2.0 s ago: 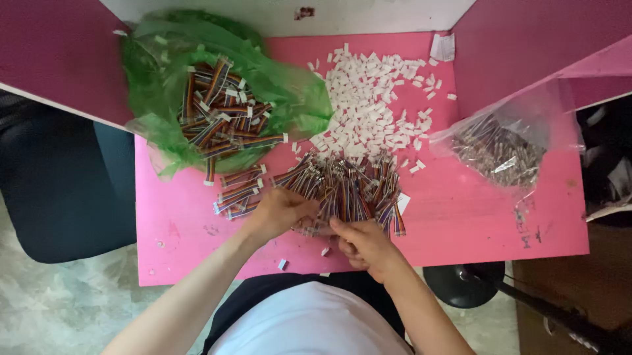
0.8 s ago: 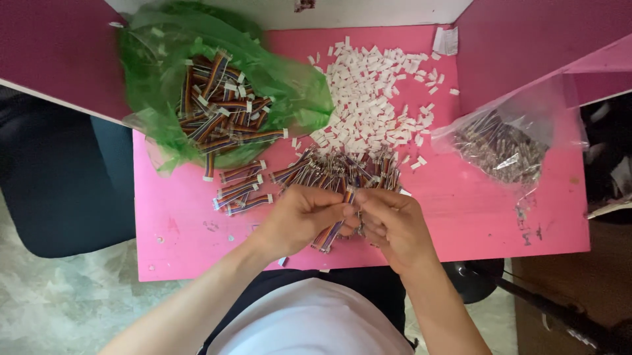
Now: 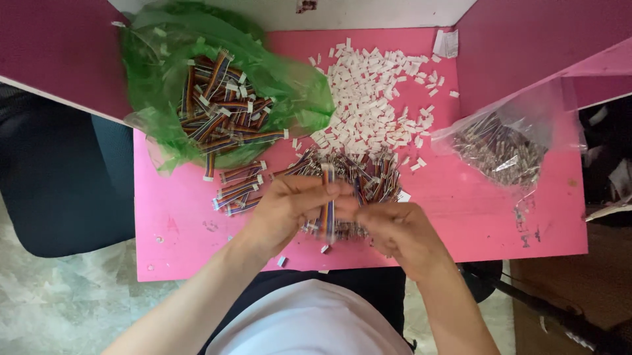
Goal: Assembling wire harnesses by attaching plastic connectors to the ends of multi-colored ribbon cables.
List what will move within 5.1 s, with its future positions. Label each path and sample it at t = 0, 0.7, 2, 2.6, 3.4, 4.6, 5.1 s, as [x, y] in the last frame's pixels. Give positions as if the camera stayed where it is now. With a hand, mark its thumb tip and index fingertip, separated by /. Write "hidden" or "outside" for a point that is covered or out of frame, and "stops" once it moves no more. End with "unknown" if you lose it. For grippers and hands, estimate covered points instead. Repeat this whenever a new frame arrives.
multi-colored ribbon cable: [329, 202] [331, 227] [319, 238] [315, 233] [324, 218] [320, 215] [317, 214]
handful of white plastic connectors: [374, 225] [377, 221] [389, 244] [391, 244] [372, 223] [365, 222] [366, 223]
left hand: [331, 185]/[347, 188] [341, 209]/[351, 216] [337, 234]/[341, 239] [333, 231]/[338, 239] [336, 226]/[330, 238] [330, 220]/[322, 227] [327, 227]/[323, 237]
right hand: [368, 218]/[358, 222] [379, 197]/[358, 185] [365, 225]/[353, 217] [367, 229]/[355, 219] [345, 227]/[343, 218] stops

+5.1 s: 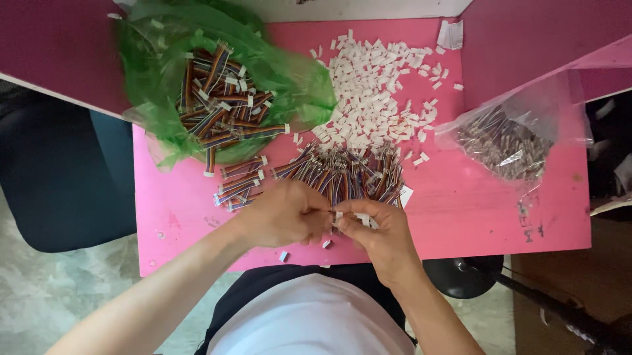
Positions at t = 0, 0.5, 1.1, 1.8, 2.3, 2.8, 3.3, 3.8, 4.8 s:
multi-colored ribbon cable: [316, 211] [249, 175] [258, 171] stops
multi-colored ribbon cable: hidden hidden hidden [331, 224] [321, 222] [318, 224] [313, 230] [316, 227] [325, 220]
handful of white plastic connectors: [365, 220] [395, 214] [345, 234] [362, 227] [377, 221] [378, 238] [381, 240] [386, 237] [380, 222]
left hand: [326, 224]/[322, 234] [267, 176]/[263, 174] [327, 229]/[324, 218] [340, 208]/[351, 211] [332, 207]/[343, 213] [333, 215]/[344, 219] [331, 225]/[336, 233] stops
right hand: [341, 224]/[337, 213] [393, 185]/[379, 193] [337, 214]/[337, 230] [363, 201]/[356, 216] [377, 202]/[352, 189] [360, 215]/[354, 225] [360, 213]/[345, 214] [364, 222]/[353, 212] [351, 227]/[348, 217]

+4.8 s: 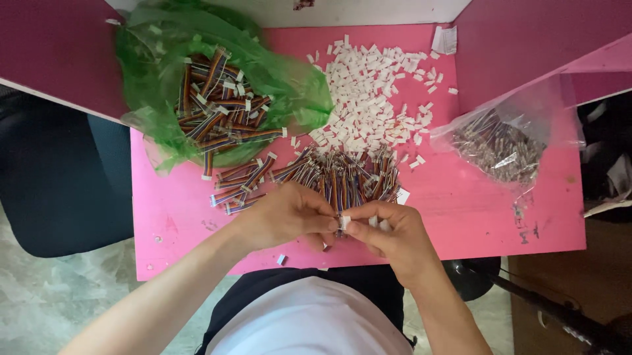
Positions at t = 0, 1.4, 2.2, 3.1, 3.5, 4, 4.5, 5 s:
multi-colored ribbon cable: [324, 222] [323, 210] [331, 208] [343, 206] [343, 204] [326, 208] [318, 208] [227, 176]
handful of white plastic connectors: [379, 224] [368, 218] hidden [384, 237] [385, 237] [372, 215] [360, 214] hidden
left hand: [333, 226]/[337, 231] [331, 221]/[331, 224] [325, 228]/[330, 217] [333, 214]/[338, 203] [332, 214]/[339, 195] [334, 216]/[334, 204] [324, 213]/[322, 212] [287, 204]/[286, 192]
right hand: [350, 228]/[347, 219] [347, 219]/[343, 210] [354, 207]/[351, 205] [361, 208]/[353, 202] [362, 207]/[355, 200] [353, 214]/[349, 206] [342, 213]/[337, 208] [313, 228]/[333, 228]

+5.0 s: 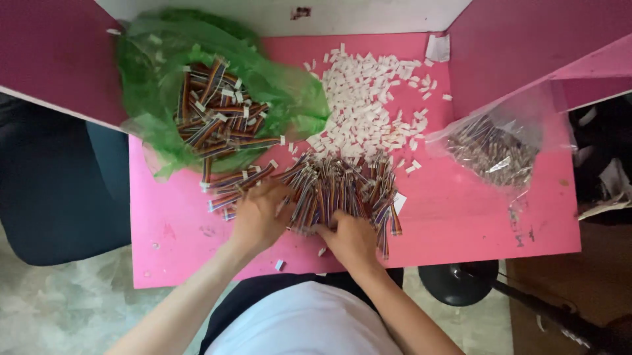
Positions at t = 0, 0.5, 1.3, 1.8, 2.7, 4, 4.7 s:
multi-colored ribbon cable: hidden [333, 201] [326, 229] [318, 237] [321, 230] [330, 217] [327, 207]
handful of white plastic connectors: hidden hidden hidden [377, 229] [387, 241] hidden [374, 214]
left hand: [288, 204]/[287, 192] [337, 216]/[345, 215] [346, 211]/[353, 220] [340, 225]/[350, 230] [337, 232]/[341, 239] [337, 225]/[332, 229] [332, 214]/[326, 222]
right hand: [315, 228]/[335, 228] [330, 234]/[323, 231] [359, 196]/[347, 199] [365, 210]/[352, 203] [362, 220]/[354, 216] [354, 218]/[348, 215] [347, 213]/[343, 207]

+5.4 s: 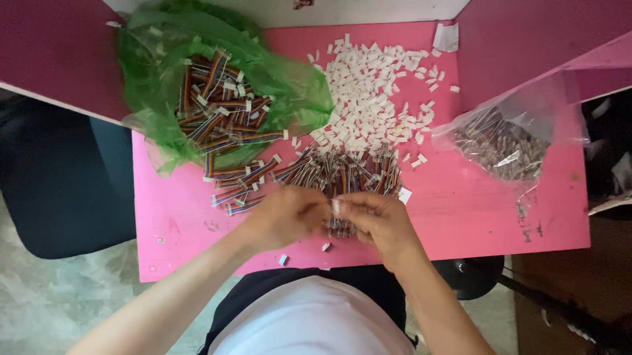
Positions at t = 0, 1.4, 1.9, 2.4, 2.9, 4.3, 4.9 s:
multi-colored ribbon cable: [316, 207] [230, 180] stops
multi-colored ribbon cable: hidden [326, 225] [334, 224] [322, 238] [320, 238] [307, 231] [319, 225]
handful of white plastic connectors: hidden hidden hidden [382, 236] hidden hidden [374, 224]
left hand: [317, 214]/[317, 213] [339, 207]/[349, 214] [342, 210]/[351, 219] [341, 233]/[348, 240] [339, 228]/[344, 239] [331, 231]/[329, 240] [332, 232]/[328, 240]
right hand: [343, 209]/[338, 205] [366, 201]/[349, 204] [362, 199]/[344, 200] [362, 213]/[350, 199] [354, 228]/[336, 212] [355, 226]/[345, 215] [352, 227]/[343, 218]

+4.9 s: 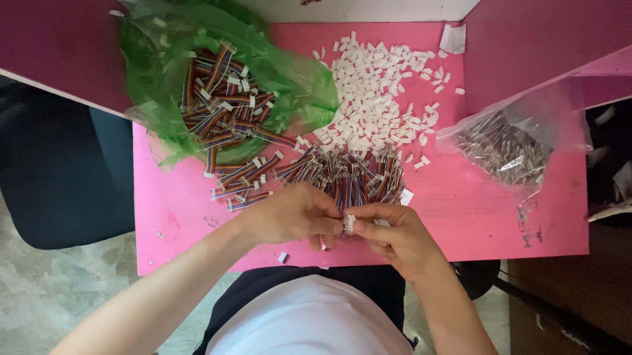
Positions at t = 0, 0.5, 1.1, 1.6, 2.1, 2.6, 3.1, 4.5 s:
multi-colored ribbon cable: [328, 223] [326, 214] [300, 190] [238, 177] stops
multi-colored ribbon cable: hidden hidden hidden [341, 203] [335, 202] [333, 226] [330, 232] [307, 209]
left hand: [340, 230]/[335, 238] [337, 221]/[334, 228] [304, 203]/[311, 197] [315, 206]/[316, 198] [334, 183]/[348, 184] [349, 208]/[356, 217] [346, 223]/[355, 230] [324, 200]/[332, 206]
right hand: [359, 225]/[350, 216] [352, 223]/[348, 212] [362, 203]/[356, 200] [348, 220]/[350, 222] [341, 232]/[339, 233] [366, 196]/[358, 204] [369, 217]/[358, 205] [328, 251]/[327, 238]

